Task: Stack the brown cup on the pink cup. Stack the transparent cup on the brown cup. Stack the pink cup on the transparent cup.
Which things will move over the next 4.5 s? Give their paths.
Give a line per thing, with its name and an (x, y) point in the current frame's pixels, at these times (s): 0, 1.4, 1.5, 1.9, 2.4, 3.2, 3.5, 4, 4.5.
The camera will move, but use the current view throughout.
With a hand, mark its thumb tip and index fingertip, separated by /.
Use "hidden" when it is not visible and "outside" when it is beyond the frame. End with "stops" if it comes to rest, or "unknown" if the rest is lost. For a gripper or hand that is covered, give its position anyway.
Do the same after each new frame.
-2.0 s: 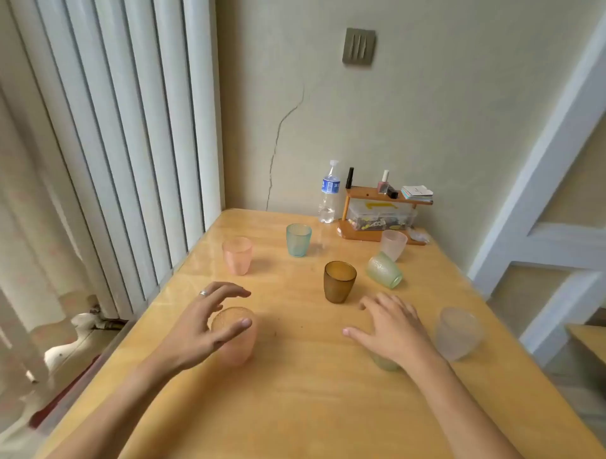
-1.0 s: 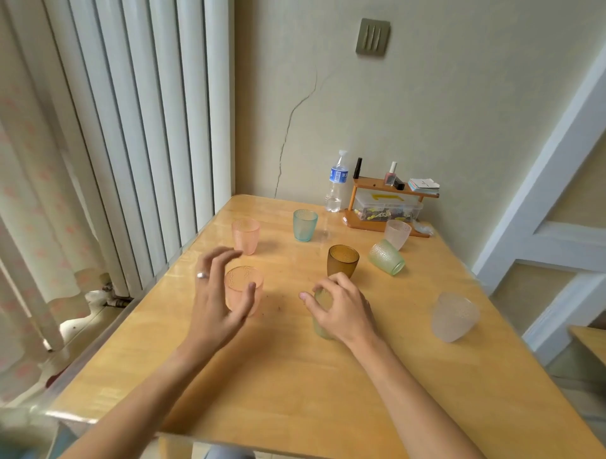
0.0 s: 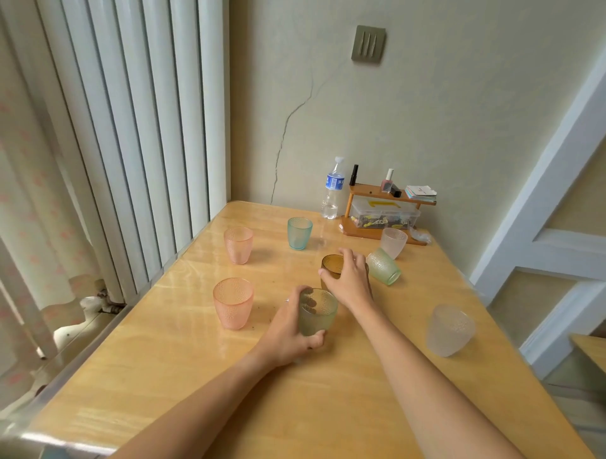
green plastic cup: (316, 311) (307, 325) (306, 324) (317, 333) (315, 331) (315, 333) (315, 333) (317, 331) (307, 330)
brown plastic cup: (332, 268) (317, 295) (316, 295) (320, 295) (318, 294) (317, 302) (313, 305) (318, 306) (315, 299)
transparent frosted cup: (449, 330) (449, 330) (449, 330) (449, 330) (441, 326) (324, 275) (321, 282) (323, 283) (319, 279)
left hand: (324, 334)/(310, 291) (324, 330)/(309, 287) (322, 326)/(310, 287) (329, 316)/(313, 282) (329, 316)/(314, 292) (331, 318)/(315, 287) (327, 318)/(314, 291) (309, 321)/(291, 281) (255, 306)/(226, 274)
right hand: (321, 272)/(339, 253) (304, 310)/(318, 272) (305, 310)/(318, 272) (316, 302)/(331, 268) (423, 332)/(441, 306) (308, 283)/(319, 249) (301, 294)/(310, 257) (299, 305)/(333, 256) (291, 304)/(333, 260)

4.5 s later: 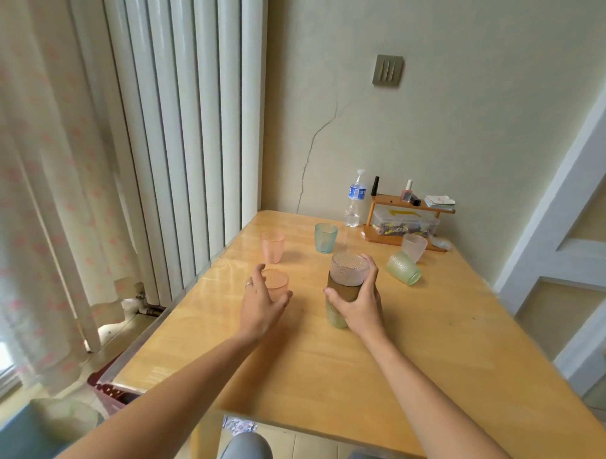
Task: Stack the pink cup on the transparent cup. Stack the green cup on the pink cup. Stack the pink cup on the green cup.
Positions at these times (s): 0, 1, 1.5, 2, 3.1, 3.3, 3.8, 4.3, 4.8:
pink plastic cup: (275, 287) (355, 259) (361, 253) (348, 246) (350, 261) (346, 265) (346, 261) (330, 249) (328, 247)
transparent frosted cup: (348, 270) (355, 282) hidden hidden hidden hidden hidden hidden hidden
green plastic cup: (404, 269) (404, 269) (404, 269) (398, 264) (355, 218) (353, 230) (349, 234) (328, 226) (326, 225)
left hand: (291, 294)/(265, 267) (371, 272)/(354, 233) (376, 273)/(353, 232) (363, 259)/(342, 230) (367, 275)/(346, 238) (362, 276)/(342, 250) (335, 281)/(339, 254) (289, 250)/(276, 235) (287, 239)/(280, 243)
right hand: (324, 291)/(360, 254) (329, 292)/(365, 256) (348, 300)/(356, 263) (390, 273)/(398, 255) (341, 229)/(361, 202) (340, 242)/(359, 215) (330, 252)/(361, 218) (316, 241)/(340, 210) (314, 243)/(337, 212)

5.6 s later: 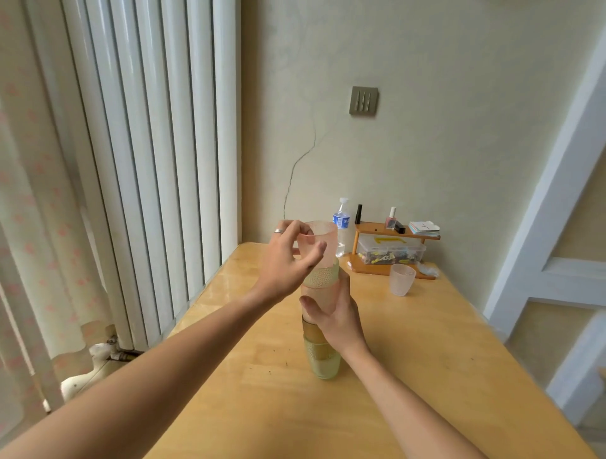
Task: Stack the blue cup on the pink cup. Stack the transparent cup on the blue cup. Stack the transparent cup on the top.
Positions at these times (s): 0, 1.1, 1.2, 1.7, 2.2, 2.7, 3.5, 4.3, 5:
pink plastic cup: (323, 299) (297, 289) (300, 288) (300, 281) (302, 280) (304, 289) (304, 287) (318, 278) (314, 276)
green plastic cup: (324, 362) (293, 335) stops
brown plastic cup: (316, 333) (295, 316) (297, 315) (302, 314) stops
transparent frosted cup: hidden (298, 302) (301, 301) (305, 293) (306, 291) (308, 302) (306, 303) (323, 294) (319, 289)
green plastic cup: (322, 277) (294, 269) (297, 268) (300, 260) (302, 259) (307, 270) (306, 268) (322, 260) (315, 258)
pink plastic cup: (318, 243) (291, 245) (295, 244) (301, 235) (304, 232) (310, 243) (307, 249) (330, 240) (322, 237)
blue plastic cup: (312, 270) (312, 270) (312, 270) (312, 270) (321, 255) (329, 241) (309, 226) (337, 221) (327, 217)
transparent frosted cup: (401, 279) (401, 279) (401, 279) (401, 279) (401, 279) (401, 279) (401, 279) (391, 275) (381, 272)
left hand: (324, 244)/(314, 241) (309, 272)/(290, 244) (311, 273)/(295, 250) (313, 266)/(303, 242) (313, 264)/(304, 243) (317, 277)/(309, 256) (319, 276)/(311, 245) (331, 269)/(322, 252) (323, 263)/(319, 246)
right hand: (303, 298)/(328, 268) (277, 333)/(300, 303) (280, 336)/(301, 303) (326, 290)/(335, 276) (314, 258)/(312, 261) (315, 252)/(323, 235) (300, 232)/(310, 207) (379, 270)/(389, 263) (381, 273)/(382, 275)

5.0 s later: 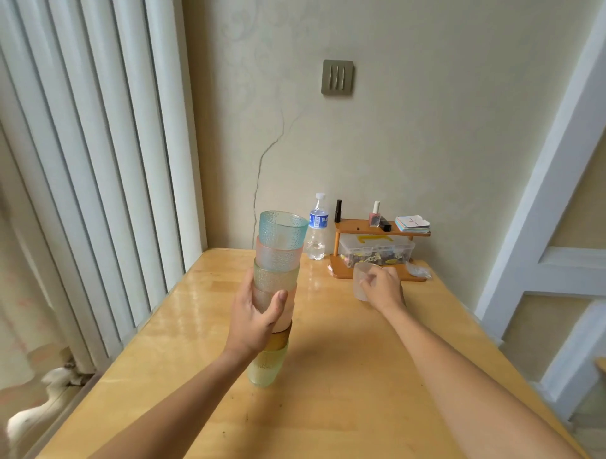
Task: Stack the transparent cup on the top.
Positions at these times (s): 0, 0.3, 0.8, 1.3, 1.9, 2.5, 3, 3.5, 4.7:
pink plastic cup: (275, 306) (267, 314) (256, 318) (257, 321) (256, 322) (251, 327) (255, 324) (259, 316) (259, 316)
transparent frosted cup: (281, 324) (275, 333) (262, 338) (258, 340) (259, 340) (247, 348) (254, 344) (259, 336) (258, 336)
green plastic cup: (276, 281) (270, 288) (258, 293) (258, 295) (257, 295) (253, 297) (255, 299) (260, 295) (260, 294)
pink plastic cup: (278, 258) (272, 267) (258, 269) (259, 268) (248, 275) (243, 281) (252, 278) stops
blue plastic cup: (282, 231) (274, 237) (256, 241) (252, 247) (242, 254) (231, 262) (239, 261) (251, 253) (246, 253)
transparent frosted cup: (365, 281) (325, 256) (278, 191) (235, 219) (235, 224) (230, 228) (240, 227) (248, 226) (239, 226)
left hand: (286, 288)/(280, 266) (283, 298)/(273, 276) (271, 304)/(258, 272) (275, 307)/(260, 275) (273, 308)/(260, 276) (272, 270)/(246, 233) (278, 314)/(249, 256) (273, 338)/(265, 291) (268, 357)/(260, 297)
right hand: (365, 282)/(366, 284) (322, 249)/(332, 254) (276, 193)/(293, 196) (242, 227)/(267, 210) (230, 238)/(267, 199) (220, 233)/(264, 197) (231, 238)/(267, 199) (230, 251)/(268, 215) (230, 254)/(266, 209)

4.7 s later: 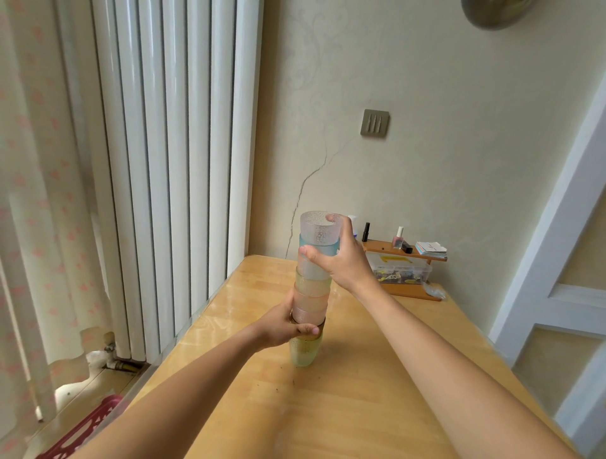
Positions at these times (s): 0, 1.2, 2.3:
pink plastic cup: (311, 302) (311, 298) (316, 281)
green plastic cup: (304, 352) (305, 350) (309, 322)
brown plastic cup: (308, 331) (305, 326) (311, 304)
transparent frosted cup: (309, 317) (309, 311) (314, 292)
green plastic cup: (312, 285) (313, 281) (318, 266)
pink plastic cup: (313, 268) (315, 264) (321, 251)
blue plastic cup: (318, 248) (318, 245) (324, 236)
transparent frosted cup: (320, 228) (320, 224) (326, 216)
left hand: (317, 332)/(310, 289) (312, 344)/(312, 305) (316, 319)/(314, 290)
right hand: (303, 249)/(328, 221) (298, 322)/(315, 294) (306, 301)/(322, 277)

